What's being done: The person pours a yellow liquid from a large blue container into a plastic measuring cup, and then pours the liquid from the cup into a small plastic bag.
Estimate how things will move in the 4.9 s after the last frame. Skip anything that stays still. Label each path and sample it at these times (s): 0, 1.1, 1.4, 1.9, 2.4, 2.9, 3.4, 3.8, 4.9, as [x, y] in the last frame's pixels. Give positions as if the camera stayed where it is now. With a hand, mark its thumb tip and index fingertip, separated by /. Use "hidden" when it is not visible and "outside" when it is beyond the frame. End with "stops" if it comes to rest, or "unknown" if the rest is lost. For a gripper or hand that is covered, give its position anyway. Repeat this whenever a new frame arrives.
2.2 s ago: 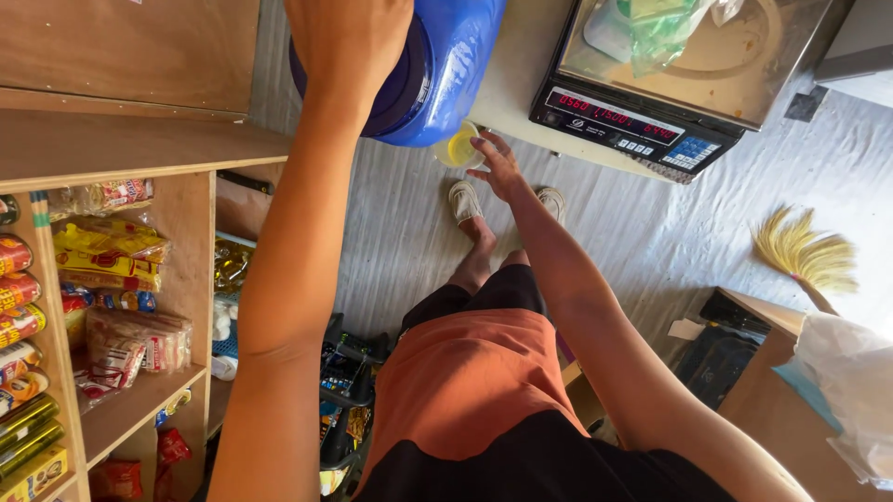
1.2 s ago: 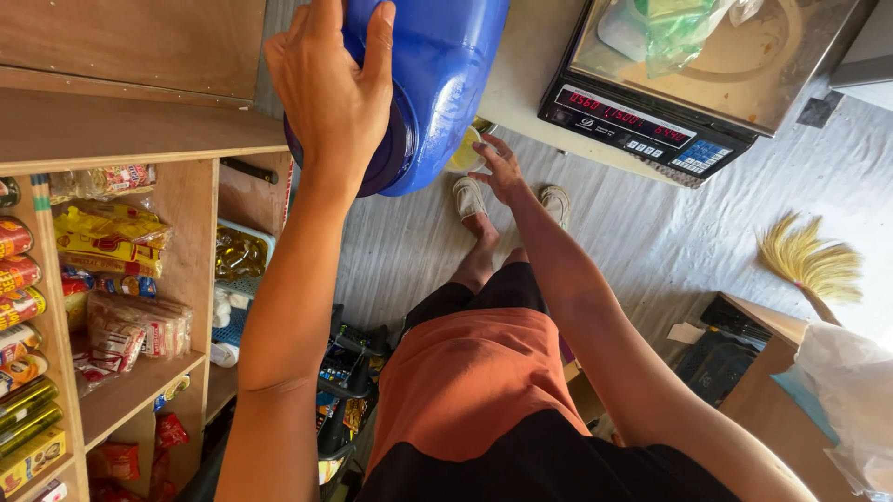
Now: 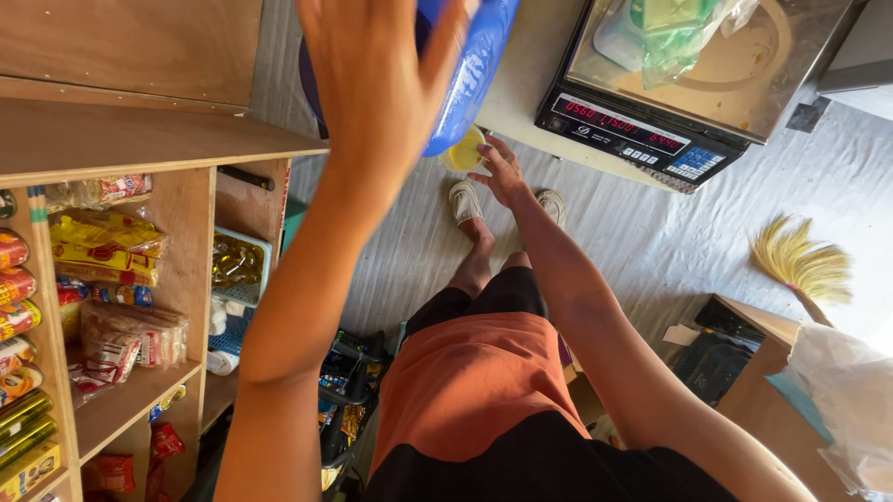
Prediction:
right hand: [483, 146]/[484, 135] [482, 145]/[484, 134] [483, 144]/[484, 132] [483, 144]/[484, 133] [485, 142]/[485, 132] [483, 140]/[481, 132] [484, 136]/[483, 129] [489, 135]/[485, 129] [537, 131]/[493, 116]

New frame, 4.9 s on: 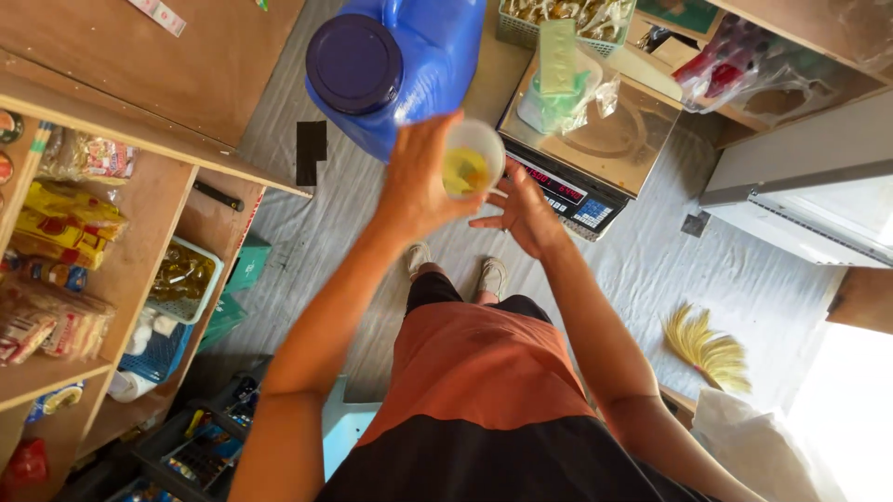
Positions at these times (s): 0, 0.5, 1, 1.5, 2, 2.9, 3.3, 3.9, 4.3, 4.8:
dark blue screw lid: [353, 63] [353, 63] [353, 63] [394, 38] [436, 13] [411, 22] [409, 27] stops
clear plastic measuring cup: [467, 159] [516, 21] outside outside outside [502, 14] [506, 18] stops
left hand: [480, 196]/[458, 112] [522, 28]/outside outside outside [431, 90]/outside [421, 95]/outside [409, 100]/outside [427, 92]/outside [399, 101]/[451, 9] [385, 95]/[457, 8]
right hand: [521, 167]/[488, 158] [591, 145]/[573, 133] [615, 107]/[608, 86] [566, 70]/outside [500, 57]/outside [463, 72]/outside [466, 73]/outside [468, 74]/outside [469, 72]/outside [472, 75]/outside

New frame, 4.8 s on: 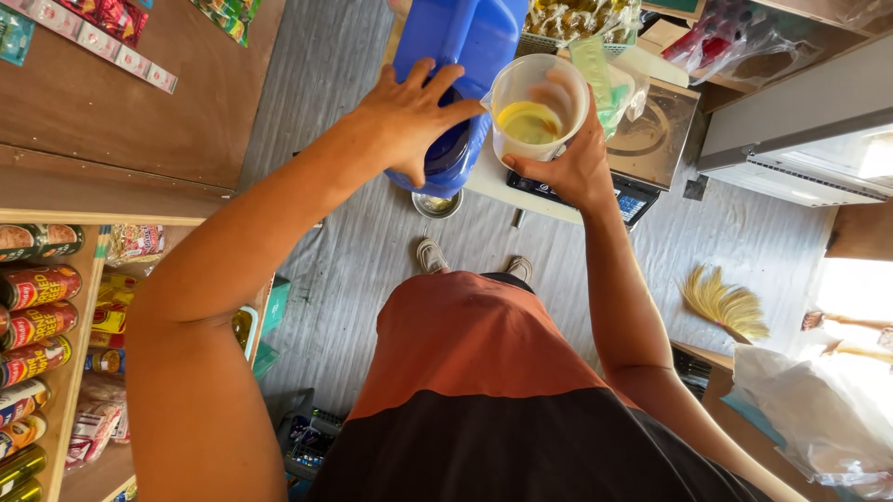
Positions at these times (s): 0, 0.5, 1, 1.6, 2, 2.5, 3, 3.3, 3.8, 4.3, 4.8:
dark blue screw lid: [435, 128] [436, 120] [396, 97] [402, 94] [402, 93] [401, 93] [394, 87] [391, 76] [386, 68] [368, 75] [373, 81]
clear plastic measuring cup: [536, 107] [534, 107] [501, 97] [489, 88] [489, 88] [489, 85] [492, 72] [511, 40] [479, 6] [474, 36] [465, 71]
left hand: [419, 183]/[474, 95] [448, 173]/[436, 69] [406, 150]/[385, 34] [409, 154]/[386, 37] [409, 154]/[386, 35] [408, 154]/[387, 36] [404, 146]/[377, 20] [400, 134]/[371, 4] [397, 128]/outside [381, 134]/[349, 1] [384, 141]/[357, 16]
right hand: [507, 159]/[553, 74] [506, 159]/[552, 75] [503, 143]/[514, 51] [512, 128]/[493, 38] [512, 130]/[493, 37] [514, 125]/[493, 33] [497, 133]/[501, 27] [495, 105]/outside [474, 40]/outside [488, 102]/outside [498, 114]/[465, 24]

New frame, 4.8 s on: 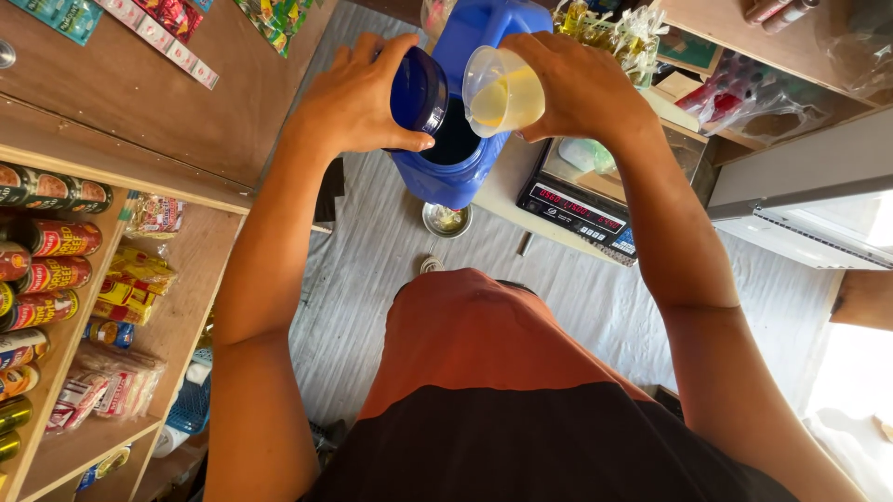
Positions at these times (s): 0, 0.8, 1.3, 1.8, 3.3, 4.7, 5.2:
dark blue screw lid: [417, 95] [421, 97] [426, 97] [461, 113] [466, 145] [473, 142] [472, 140]
clear plastic measuring cup: [502, 92] [505, 94] [515, 83] [563, 57] [536, 70] [549, 74] [546, 73]
left hand: [420, 150]/[410, 37] [423, 155]/[414, 41] [427, 155]/[420, 41] [461, 170]/[465, 56] [456, 195]/[488, 101] [482, 179]/[488, 94] [485, 178]/[482, 98]
right hand: [529, 134]/[507, 50] [531, 138]/[507, 54] [528, 142]/[520, 45] [541, 114]/[574, 18] [515, 131]/[550, 32] [523, 136]/[566, 38] [521, 138]/[560, 36]

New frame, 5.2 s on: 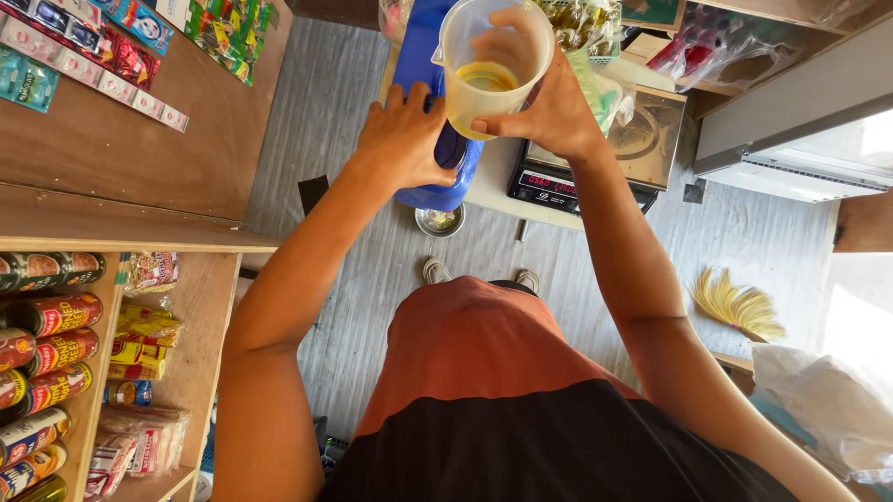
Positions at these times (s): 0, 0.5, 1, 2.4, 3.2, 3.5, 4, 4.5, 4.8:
dark blue screw lid: [435, 139] [436, 144] [436, 148] [393, 124] stops
clear plastic measuring cup: [494, 64] [495, 65] [481, 80] [370, 92] stops
small clear plastic bag: hidden hidden hidden hidden hidden hidden [628, 80] [655, 79] [661, 57]
left hand: [453, 177]/[436, 98] [448, 188]/[448, 101] [440, 193]/[422, 85] [556, 235]/[546, 199] [638, 176]/[624, 151] [643, 178]/[628, 154] [639, 171]/[623, 152] [656, 125]/[635, 96] [644, 132]/[620, 105]
right hand: [477, 135]/[500, 27] [477, 137]/[500, 25] [466, 150]/[485, 40] [610, 179]/[603, 173] [628, 95]/[614, 104] [626, 96]/[617, 105] [662, 71]/[654, 82] [679, 65]/[674, 79] [697, 41]/[689, 56]

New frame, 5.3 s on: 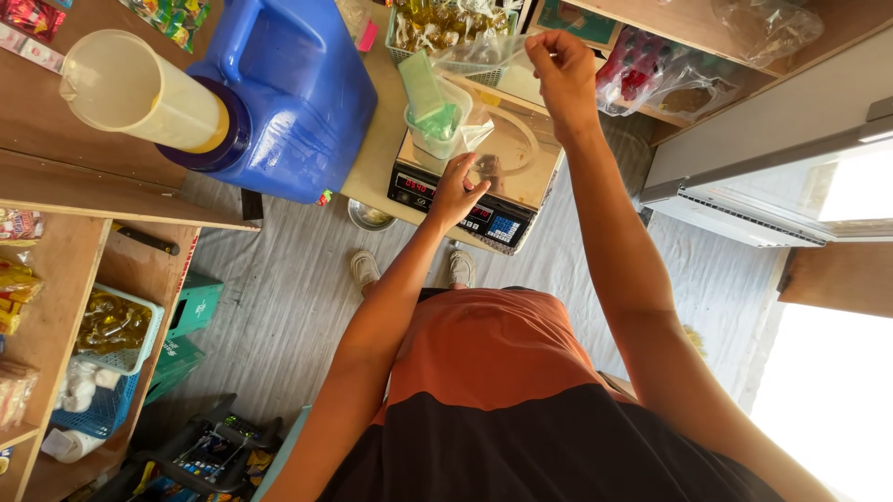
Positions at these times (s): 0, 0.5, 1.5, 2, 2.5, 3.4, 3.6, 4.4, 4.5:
small clear plastic bag: [486, 56] [574, 126] [585, 187] [529, 183] [453, 203] [452, 227] stops
flat pale green pack of plastic bags: [421, 84] [373, 113] [365, 157] stops
left hand: [488, 184]/[475, 153] [484, 188]/[471, 156] [481, 196]/[472, 173] [495, 235]/[485, 203] [471, 226]/[454, 204] [472, 228]/[458, 210] stops
right hand: [531, 40]/[529, 51] [579, 88]/[575, 95] [593, 175]/[594, 181] [538, 220]/[543, 212] [466, 228]/[471, 216] [463, 250]/[453, 226] [463, 247]/[460, 233] [473, 234]/[457, 221] [471, 239]/[458, 223]

